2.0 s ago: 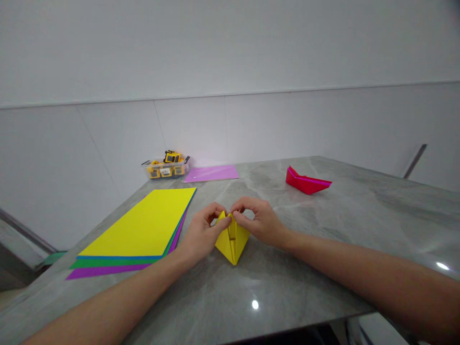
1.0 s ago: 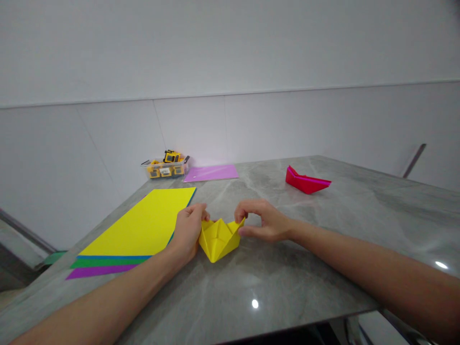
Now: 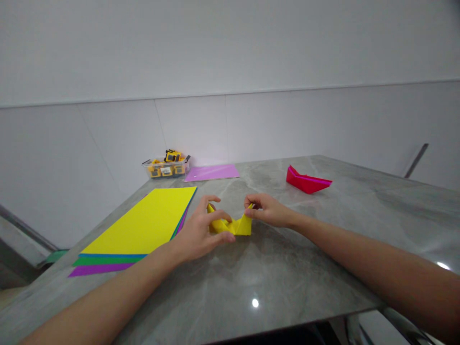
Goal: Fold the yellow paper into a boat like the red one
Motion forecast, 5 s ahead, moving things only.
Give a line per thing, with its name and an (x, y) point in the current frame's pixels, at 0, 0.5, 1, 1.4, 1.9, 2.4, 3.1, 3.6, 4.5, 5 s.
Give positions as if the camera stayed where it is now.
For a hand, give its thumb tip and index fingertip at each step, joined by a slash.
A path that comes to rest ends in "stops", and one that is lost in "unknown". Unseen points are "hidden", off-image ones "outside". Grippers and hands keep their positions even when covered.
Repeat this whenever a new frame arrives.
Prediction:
yellow paper boat: (232, 227) (228, 226) (231, 222) (232, 223) (229, 213) (232, 220) (235, 223) (235, 225) (235, 224) (240, 250)
left hand: (233, 232)/(232, 223) (228, 221)/(222, 227) (224, 207)/(225, 217) (225, 209)/(225, 219) (216, 206)/(223, 210) (221, 215)/(226, 215) (240, 253)/(232, 200) (236, 251)/(231, 202) (238, 236)/(233, 220) (240, 251)/(240, 264)
right hand: (244, 214)/(249, 215) (245, 242)/(233, 231) (238, 216)/(242, 216) (239, 219)/(247, 220) (242, 238)/(233, 192) (239, 258)/(233, 192) (236, 251)/(229, 201) (237, 251)/(227, 206) (238, 240)/(237, 224) (246, 260)/(248, 266)

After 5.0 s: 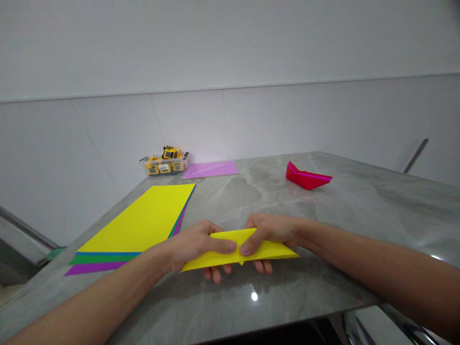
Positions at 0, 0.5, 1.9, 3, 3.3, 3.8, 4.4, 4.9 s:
yellow paper boat: (239, 246) (237, 245) (237, 244) (234, 226) (232, 229) (234, 234) (235, 242) (240, 238)
left hand: (239, 247)/(239, 260) (238, 247)/(235, 258) (233, 224)/(238, 244) (229, 227)/(223, 238) (232, 222)/(223, 227) (226, 213)/(219, 223) (233, 208)/(227, 232) (239, 224)/(231, 239)
right hand: (244, 257)/(247, 263) (238, 249)/(245, 256) (239, 230)/(238, 253) (237, 227)/(238, 229) (234, 222)/(246, 229) (230, 213)/(243, 231) (228, 214)/(237, 233) (237, 210)/(248, 223)

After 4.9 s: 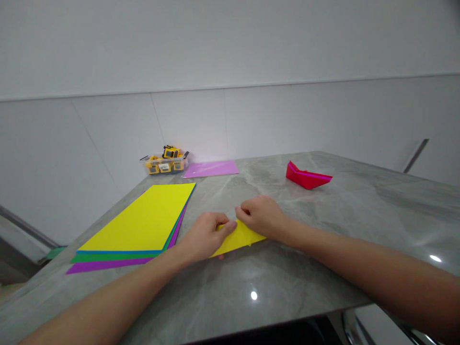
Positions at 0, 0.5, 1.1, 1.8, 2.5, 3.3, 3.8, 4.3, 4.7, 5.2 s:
yellow paper boat: (240, 237) (241, 238) (251, 239) (242, 228) (235, 237) (225, 262) (228, 234) (224, 226) (232, 224) (236, 240)
left hand: (239, 223)/(232, 238) (237, 223)/(235, 237) (248, 237)/(249, 246) (241, 230)/(232, 239) (242, 239)/(245, 242) (244, 258)/(248, 256) (231, 220)/(215, 240) (213, 196)/(196, 221) (226, 225)/(205, 236) (238, 234)/(212, 248)
right hand: (237, 209)/(248, 222) (230, 205)/(243, 221) (224, 214)/(239, 222) (236, 196)/(247, 211) (231, 199)/(245, 218) (221, 216)/(236, 232) (229, 199)/(244, 218) (238, 195)/(256, 213) (250, 187)/(268, 205) (233, 209)/(248, 220)

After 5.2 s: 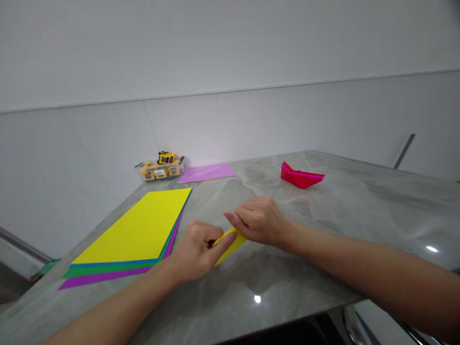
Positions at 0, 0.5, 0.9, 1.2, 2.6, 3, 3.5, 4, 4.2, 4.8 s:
yellow paper boat: (232, 243) (232, 256) (237, 252) (234, 253) (227, 248) (228, 228) (225, 226) (225, 216) (226, 221) (232, 211)
left hand: (233, 237)/(208, 254) (249, 247)/(252, 253) (243, 242)/(253, 252) (238, 240)/(252, 252) (234, 248)/(237, 260) (224, 220)/(225, 235) (215, 216)/(215, 235) (207, 207)/(209, 221) (205, 209)/(201, 225) (224, 222)/(227, 217)
right hand: (228, 213)/(244, 223) (222, 217)/(242, 239) (216, 216)/(231, 236) (216, 216)/(231, 237) (235, 249)/(235, 244) (231, 217)/(237, 228) (233, 214)/(240, 226) (238, 202)/(249, 216) (237, 210)/(255, 220) (245, 189)/(242, 211)

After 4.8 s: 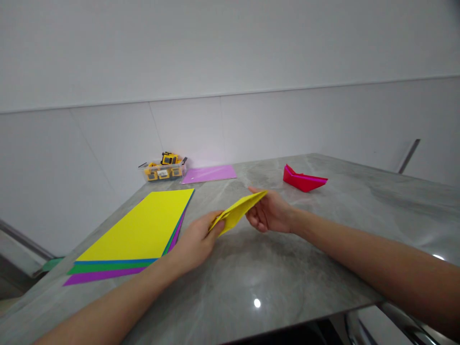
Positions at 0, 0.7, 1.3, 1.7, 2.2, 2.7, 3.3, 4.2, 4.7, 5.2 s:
yellow paper boat: (235, 213) (228, 229) (231, 245) (233, 246) (223, 229) (226, 238) (228, 237) (221, 240) (265, 168) (259, 186)
red paper boat: (304, 181) (304, 181) (304, 181) (304, 181) (304, 181) (304, 181) (304, 181) (304, 181) (304, 181) (253, 189)
left hand: (227, 223)/(230, 218) (231, 219)/(234, 230) (237, 238)/(239, 243) (236, 242)/(236, 246) (223, 226)/(231, 222) (236, 229)/(238, 227) (235, 228)/(234, 229) (225, 216)/(235, 223) (221, 212)/(238, 226) (220, 209)/(225, 213)
right hand: (248, 191)/(245, 213) (240, 223)/(236, 224) (233, 234)/(236, 243) (236, 235)/(239, 244) (234, 214)/(241, 225) (230, 231)/(232, 238) (231, 226)/(236, 237) (238, 227)/(228, 231) (269, 174)/(270, 170) (258, 187)/(262, 191)

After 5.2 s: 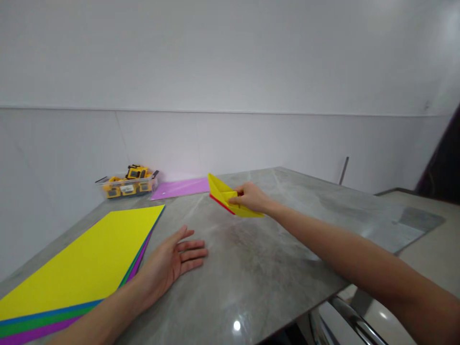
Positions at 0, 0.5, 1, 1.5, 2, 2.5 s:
yellow paper boat: (231, 199) (218, 219) (216, 231) (214, 234) (218, 268) (222, 283)
red paper boat: (223, 205) (176, 249) (182, 258) (180, 261) (195, 274) (195, 267)
left hand: (191, 227)/(197, 231) (180, 221)/(190, 220) (183, 224)/(198, 224) (185, 225)/(197, 224) (204, 241)/(210, 241) (210, 234)/(214, 236)
right hand: (230, 201)/(234, 205) (216, 225)/(210, 222) (208, 233)/(195, 226) (202, 240)/(194, 231) (194, 262)/(188, 255) (199, 261)/(190, 249)

